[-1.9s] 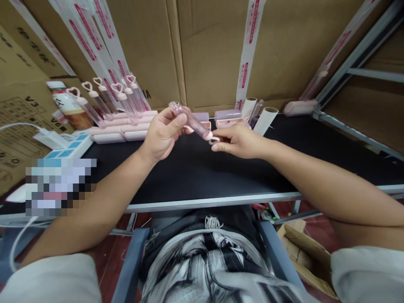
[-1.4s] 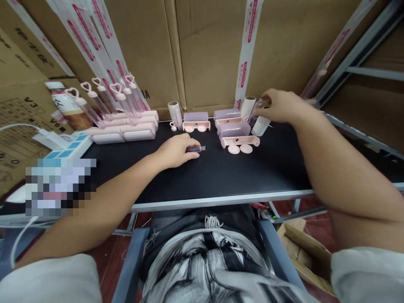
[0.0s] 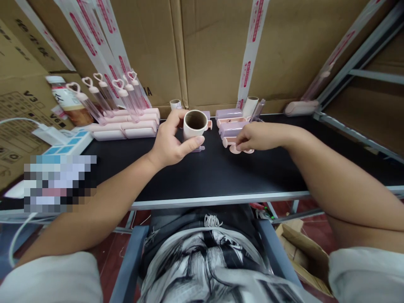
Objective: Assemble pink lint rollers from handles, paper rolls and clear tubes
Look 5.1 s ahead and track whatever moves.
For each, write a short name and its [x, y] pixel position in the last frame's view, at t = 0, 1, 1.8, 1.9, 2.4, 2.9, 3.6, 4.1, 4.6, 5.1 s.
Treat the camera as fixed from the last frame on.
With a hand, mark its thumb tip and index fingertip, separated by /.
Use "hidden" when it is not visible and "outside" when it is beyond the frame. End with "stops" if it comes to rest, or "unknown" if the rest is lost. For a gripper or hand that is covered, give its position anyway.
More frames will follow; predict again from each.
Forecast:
white paper roll: [194, 128] [201, 137] [204, 142] [204, 142] [204, 143] [199, 145] [197, 146] [186, 126] [192, 126] [195, 125]
round pink end cap: [234, 149] [234, 154] [214, 136] [214, 135] [213, 136] [204, 129] [199, 125] [173, 108] hidden hidden
round pink end cap: [249, 151] [249, 151] [249, 151] [249, 151] [249, 151] [249, 151] [229, 157] [216, 161] [213, 135] [211, 128]
left hand: [204, 141]/[194, 120] [211, 151]/[204, 131] [214, 157]/[206, 140] [214, 157]/[205, 140] [213, 157]/[205, 140] [210, 150]/[203, 121] [208, 143]/[198, 125] [183, 106]/[178, 109] [186, 103]/[191, 120] [184, 100]/[197, 121]
right hand: [235, 152]/[244, 154] [235, 160]/[236, 151] [216, 148]/[217, 140] [216, 148]/[218, 140] [223, 149]/[222, 130] [242, 132]/[243, 135] [228, 163]/[240, 157] [220, 165]/[209, 160] [212, 146]/[219, 144] [211, 139]/[209, 121]

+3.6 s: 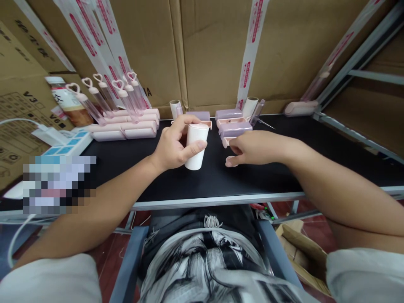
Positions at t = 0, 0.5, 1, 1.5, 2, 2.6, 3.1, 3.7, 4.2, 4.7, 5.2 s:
white paper roll: [196, 146] [186, 126] [193, 127] [197, 126] [194, 122] [180, 116] [180, 115] [190, 125] [195, 131] [201, 144] [199, 142]
round pink end cap: [199, 125] [173, 108] hidden hidden hidden hidden hidden hidden hidden hidden hidden
round pink end cap: [229, 157] [216, 161] [212, 135] [211, 128] [206, 123] [193, 127] [193, 132] hidden hidden hidden hidden
pink roller bracket: [227, 141] [227, 141] [227, 141] [227, 141] [227, 141] [227, 141] [240, 141] [230, 153] [217, 162] [214, 163] [212, 167]
left hand: [207, 144]/[198, 125] [183, 106]/[178, 109] [185, 103]/[191, 121] [184, 100]/[197, 121] [178, 98]/[195, 119] [171, 93]/[178, 104] [182, 105]/[172, 99] [193, 113]/[185, 107] [202, 123]/[196, 116] [213, 141]/[206, 124] [211, 139]/[204, 123]
right hand: [228, 163]/[240, 157] [220, 166]/[209, 160] [212, 146]/[219, 144] [211, 140]/[208, 121] [211, 146]/[209, 125] [207, 153]/[196, 144] [252, 144]/[265, 138] [245, 148]/[243, 152] [232, 157]/[230, 154] [227, 161]/[221, 157] [223, 161]/[219, 159]

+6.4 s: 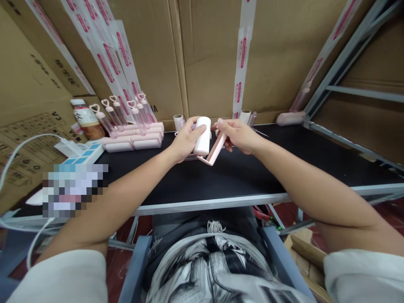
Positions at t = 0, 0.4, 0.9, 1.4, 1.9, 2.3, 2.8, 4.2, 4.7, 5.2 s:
clear tube handle with pink heart loop: [192, 157] [192, 157] [192, 157] [192, 157] [192, 157] [192, 157] [192, 157] [199, 138] [197, 141] [195, 142]
white paper roll: [203, 136] [203, 141] [204, 146] [203, 150] [209, 151] [209, 151] [202, 136] [221, 128] [216, 130] [215, 132]
pink roller bracket: [216, 148] [216, 151] [216, 154] [215, 157] [217, 155] [215, 157] [208, 134] [213, 134] [210, 138] [207, 139]
left hand: [208, 127]/[204, 123] [208, 133]/[202, 125] [210, 141]/[205, 129] [209, 148]/[206, 134] [214, 158]/[213, 126] [214, 160]/[214, 125] [208, 136]/[198, 114] [207, 144]/[203, 141] [204, 144]/[204, 144] [204, 145]/[198, 150]
right hand: [213, 118]/[212, 134] [213, 119]/[214, 137] [218, 120]/[216, 138] [214, 124]/[214, 141] [222, 130]/[210, 137] [222, 133]/[209, 139] [215, 129]/[202, 129] [212, 130]/[213, 128] [204, 134]/[209, 131] [206, 133]/[206, 131]

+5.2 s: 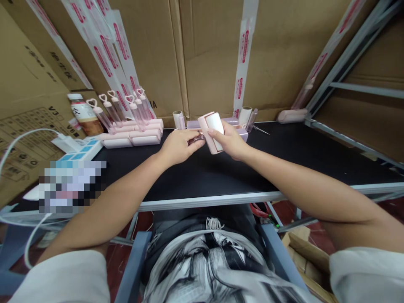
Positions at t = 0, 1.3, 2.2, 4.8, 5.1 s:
clear tube handle with pink heart loop: [195, 138] [194, 134] [194, 136] hidden [278, 93]
pink roller bracket: [208, 136] [207, 130] [208, 134] hidden [269, 116]
translucent purple roller cover: [241, 133] [235, 141] [223, 127] hidden hidden
left hand: [204, 141]/[198, 146] [203, 137]/[200, 137] [203, 140]/[200, 142] [209, 141]/[208, 138] [206, 134]/[204, 136]
right hand: [206, 129]/[207, 127] [224, 136]/[220, 125] [219, 118]/[216, 110] unknown

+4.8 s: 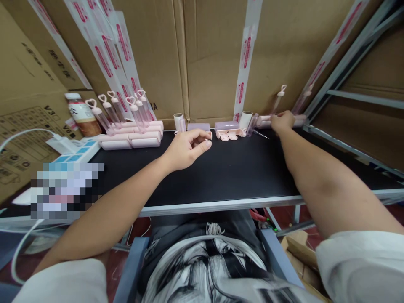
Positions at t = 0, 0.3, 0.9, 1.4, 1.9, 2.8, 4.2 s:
pink heart loop cap: [244, 133] [244, 133] [244, 133] [245, 133] [250, 135] [224, 152] [212, 155]
clear purple handle tube: [252, 125] [252, 125] [252, 125] [252, 125] [252, 125] [252, 125] [255, 113]
left hand: [211, 145]/[209, 142] [208, 138]/[205, 140] [207, 140]/[204, 142] [208, 145]/[206, 147] [209, 147]/[206, 151] [217, 156]/[216, 154] [209, 157]/[208, 154]

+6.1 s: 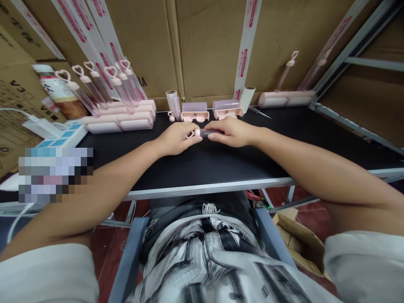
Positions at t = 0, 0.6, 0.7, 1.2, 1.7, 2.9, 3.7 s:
pink heart loop cap: [195, 133] [195, 136] [195, 137] [196, 139] [195, 142] [191, 131] [175, 92]
clear purple handle tube: [211, 134] [208, 138] [208, 138] [207, 139] [205, 143] [210, 132] [173, 123]
left hand: [201, 139]/[197, 139] [198, 142]/[193, 141] [199, 143]/[193, 141] [199, 144]/[193, 142] [198, 150]/[191, 148] [199, 136]/[196, 133] [179, 96]/[175, 105]
right hand: [209, 138]/[205, 135] [205, 143]/[203, 140] [205, 143]/[203, 140] [204, 144]/[203, 142] [203, 150]/[205, 147] [227, 96]/[227, 101] [250, 97]/[252, 94]

